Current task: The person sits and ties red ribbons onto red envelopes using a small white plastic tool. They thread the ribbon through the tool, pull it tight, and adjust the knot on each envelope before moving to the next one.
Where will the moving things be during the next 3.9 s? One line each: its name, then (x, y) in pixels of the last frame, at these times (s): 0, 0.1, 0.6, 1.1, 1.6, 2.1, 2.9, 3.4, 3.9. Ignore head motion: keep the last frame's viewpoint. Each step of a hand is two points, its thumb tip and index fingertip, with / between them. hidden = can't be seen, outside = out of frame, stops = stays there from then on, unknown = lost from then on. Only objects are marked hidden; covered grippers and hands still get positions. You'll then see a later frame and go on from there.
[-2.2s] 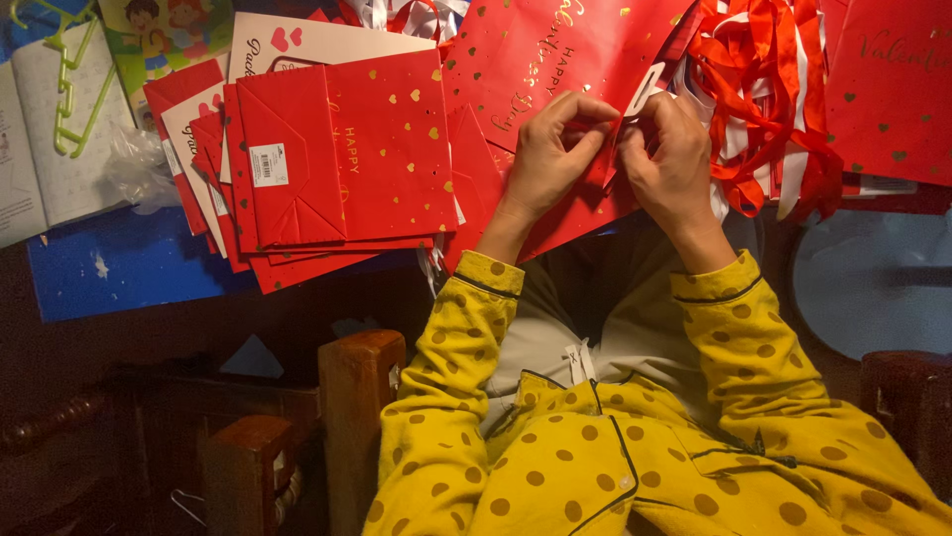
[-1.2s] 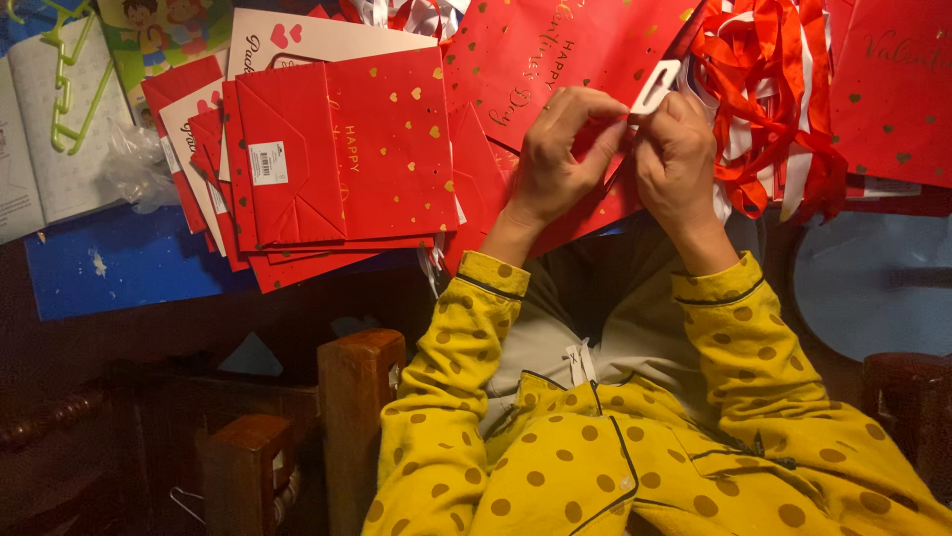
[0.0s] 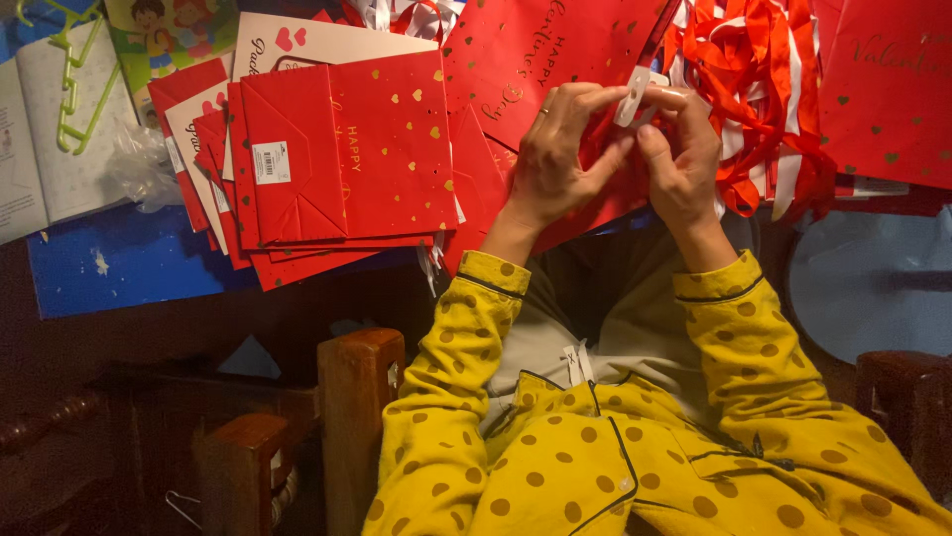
red gift bag with gold hearts: (553, 67) (554, 65) (516, 48) (354, 75) stops
red gift bag with gold hearts: (580, 219) (580, 219) (580, 219) (580, 219) (539, 163) stops
red ribbon handle: hidden hidden (596, 129) (596, 129) (596, 129) (586, 121) (600, 157) (600, 152) hidden
left hand: (624, 140)/(619, 89) (621, 150)/(621, 84) (539, 140)/(543, 96) (381, 173)/(305, 195) (591, 119)/(593, 90) (596, 121)/(582, 76) (602, 135)/(587, 137) (610, 135)/(582, 128) (602, 132)/(588, 130)
right hand: (647, 129)/(645, 95) (651, 133)/(644, 113) (658, 126)/(637, 130) (659, 122)/(638, 123) (661, 119)/(637, 112) (607, 128)/(610, 82) (633, 107)/(625, 92) (640, 120)/(627, 98) (619, 132)/(625, 95)

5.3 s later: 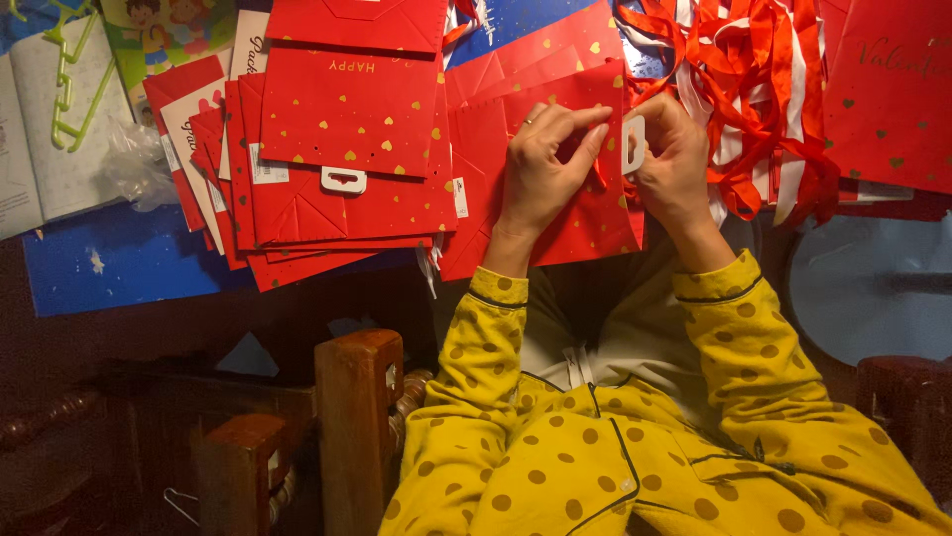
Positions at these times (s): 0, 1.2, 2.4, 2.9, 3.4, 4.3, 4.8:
red ribbon handle: (598, 167) (603, 163) (594, 167) (586, 175) (578, 183) (579, 160) (596, 184)
left hand: (601, 128)/(604, 111) (605, 131)/(597, 129) (603, 125)/(583, 111) (608, 139)/(597, 140) (590, 135)/(582, 134) (596, 144)/(577, 116) (600, 142)/(590, 139)
right hand: (621, 131)/(628, 127) (611, 132)/(636, 113) (614, 137)/(616, 94) (594, 183)/(605, 165) (612, 117)/(610, 107) (626, 158)/(616, 114) (621, 146)/(622, 135)

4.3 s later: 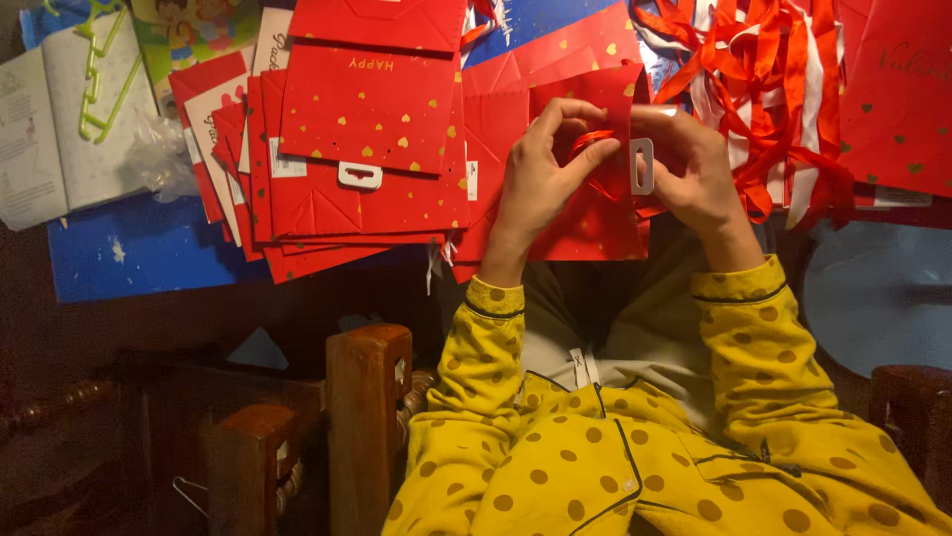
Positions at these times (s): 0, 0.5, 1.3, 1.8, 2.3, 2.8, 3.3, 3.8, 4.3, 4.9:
red ribbon handle: (592, 161) (608, 185) (606, 183) (605, 177) (603, 179) (590, 152) (587, 148) (586, 159) (579, 154) (584, 169)
left hand: (610, 146)/(591, 117) (614, 144)/(604, 140) (611, 140)/(603, 134) (615, 139)/(612, 110) (602, 130)/(595, 124) (589, 123)/(582, 116) (608, 134)/(598, 123) (615, 138)/(605, 125) (610, 138)/(596, 118) (613, 135)/(605, 128)
right hand: (640, 160)/(630, 116) (634, 148)/(635, 137) (635, 144)/(630, 132) (636, 142)/(632, 130) (637, 138)/(632, 130) (638, 138)/(630, 130) (635, 138)/(629, 129) (634, 139)/(630, 131) (635, 141)/(631, 128) (640, 135)/(640, 130)

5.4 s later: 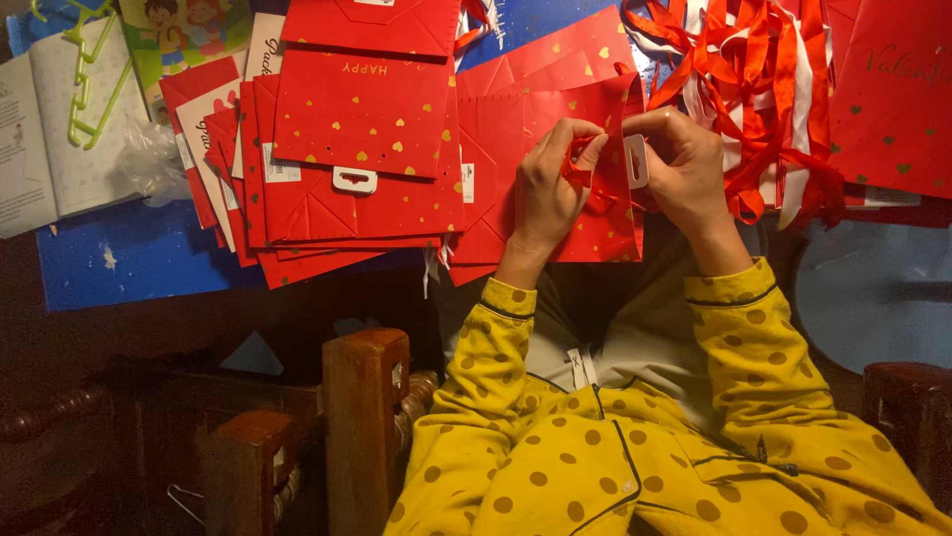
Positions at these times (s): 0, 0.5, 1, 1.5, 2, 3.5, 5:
red gift bag with gold hearts: (547, 173) (547, 174) (547, 173) (548, 172) (545, 173) (539, 147) (539, 148)
red ribbon handle: (579, 173) (579, 174) (578, 173) (566, 177) (566, 177) (602, 209) (602, 210)
left hand: (601, 135)/(591, 132) (602, 137)/(592, 133) (593, 137)/(584, 131) (586, 135)/(558, 113) (647, 217)/(598, 184) (589, 157)/(573, 159) (589, 158)/(573, 160)
right hand: (629, 137)/(625, 130) (619, 139)/(623, 127) (625, 137)/(619, 130) (624, 132)/(624, 125) (625, 131)/(626, 125) (598, 169)/(604, 150) (595, 173)/(605, 162)

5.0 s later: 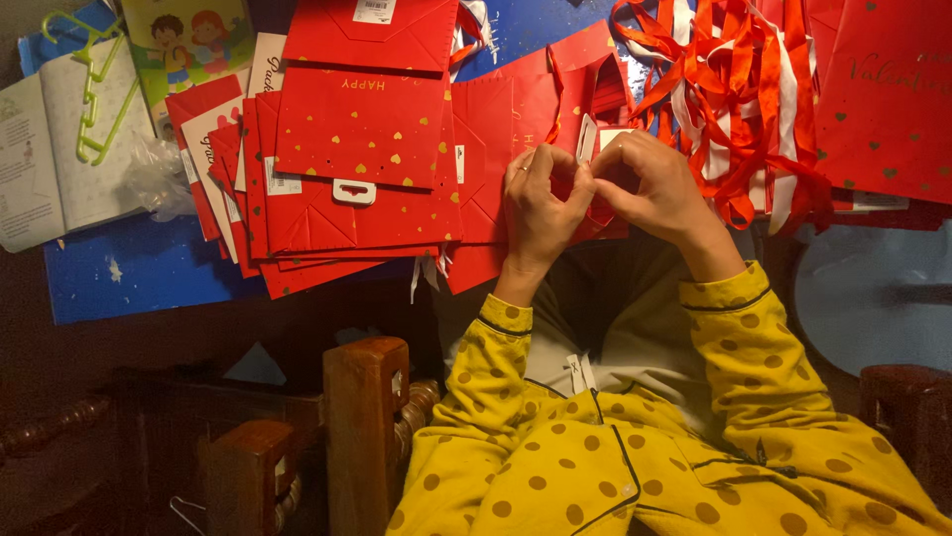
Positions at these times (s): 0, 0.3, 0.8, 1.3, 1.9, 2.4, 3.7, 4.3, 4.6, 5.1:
red ribbon handle: (598, 217) (604, 197) (599, 213) (605, 191) (600, 213) stops
right hand: (591, 182)/(601, 171) (608, 157)/(614, 154) (595, 179)/(599, 169) (619, 152)/(623, 143) (597, 178)/(599, 164) (600, 173)/(610, 166) (593, 175)/(606, 169) (603, 176)/(601, 158) (598, 177)/(602, 164) (602, 174)/(603, 153)

